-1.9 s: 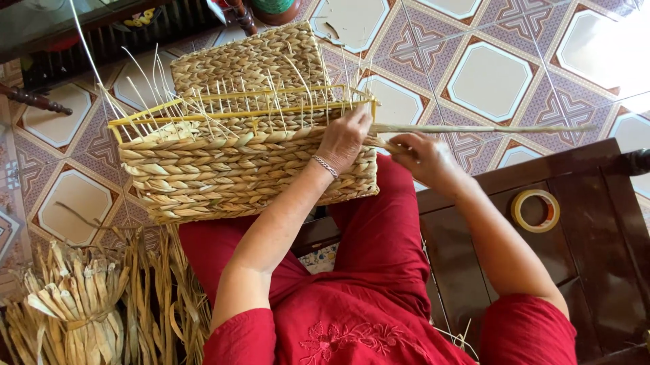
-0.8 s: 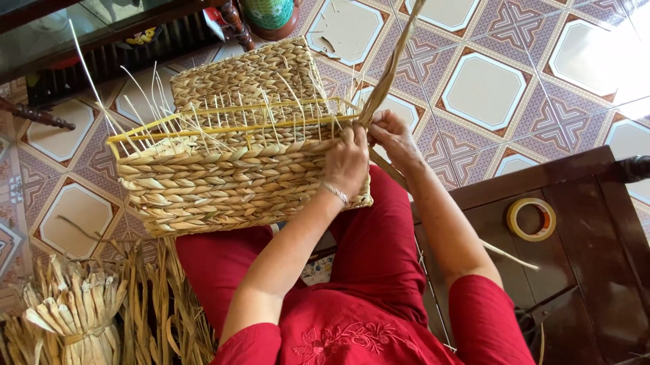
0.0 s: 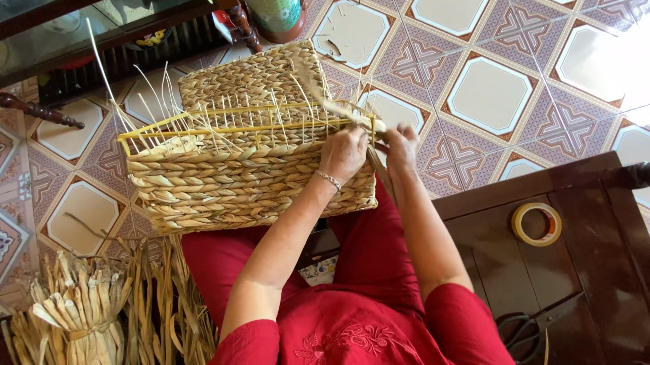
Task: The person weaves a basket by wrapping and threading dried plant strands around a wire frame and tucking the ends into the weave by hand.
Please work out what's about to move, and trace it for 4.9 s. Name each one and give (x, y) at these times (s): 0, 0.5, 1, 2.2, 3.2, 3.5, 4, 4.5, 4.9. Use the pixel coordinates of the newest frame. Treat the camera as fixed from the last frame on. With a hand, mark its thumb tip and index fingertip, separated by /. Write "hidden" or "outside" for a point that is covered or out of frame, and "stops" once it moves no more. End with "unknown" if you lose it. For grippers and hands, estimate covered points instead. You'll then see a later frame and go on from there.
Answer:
woven basket with yellow wire frame: (249, 170) (248, 163) (239, 167) (278, 168) (257, 166) (267, 166) (253, 177) (257, 178) (257, 181)
long dried plant strand: (385, 177) (397, 200) (386, 205) (297, 301) (199, 216) (205, 197) (340, 193) (349, 177) (348, 190)
long dried plant strand: (340, 109) (322, 116) (376, 133) (336, 204) (334, 189) (321, 180) (303, 243) (311, 260) (306, 253)
left hand: (367, 134)/(365, 138) (372, 132)/(368, 140) (363, 127)/(368, 130) (205, 194)/(204, 191) (199, 203)/(204, 201) (210, 213)/(215, 209) (217, 209)/(197, 197) (233, 209)/(216, 201) (213, 217)/(206, 219)
right hand: (387, 132)/(391, 129) (398, 125)/(392, 124) (406, 110)/(407, 117) (294, 260)/(288, 245) (205, 212)/(212, 207) (185, 214)/(202, 211) (267, 205)/(273, 196) (258, 189)/(277, 190) (269, 201)/(277, 193)

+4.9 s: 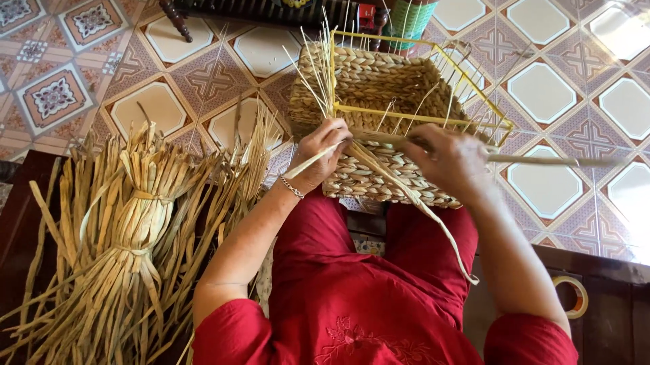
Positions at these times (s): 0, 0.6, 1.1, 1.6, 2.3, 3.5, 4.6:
woven basket with yellow wire frame: (408, 124) (405, 125) (406, 125) (405, 124) (404, 122) (394, 99) (386, 82)
long dried plant strand: (493, 158) (448, 190) (479, 179) (405, 170) (466, 207) (432, 141) (429, 120)
long dried plant strand: (416, 201) (375, 166) (493, 159) (450, 144) (389, 139) (374, 65) (368, 130)
left hand: (346, 140)/(346, 136) (360, 121)/(357, 117) (347, 146)/(376, 131) (372, 139)/(369, 129) (370, 109)/(372, 111) (373, 108)/(366, 93) (353, 102)/(364, 105)
right hand: (408, 145)/(413, 142) (375, 164)/(388, 148) (397, 140)/(403, 136) (400, 128)/(410, 127) (394, 150)/(403, 146) (372, 119)/(377, 112) (359, 111)/(367, 90)

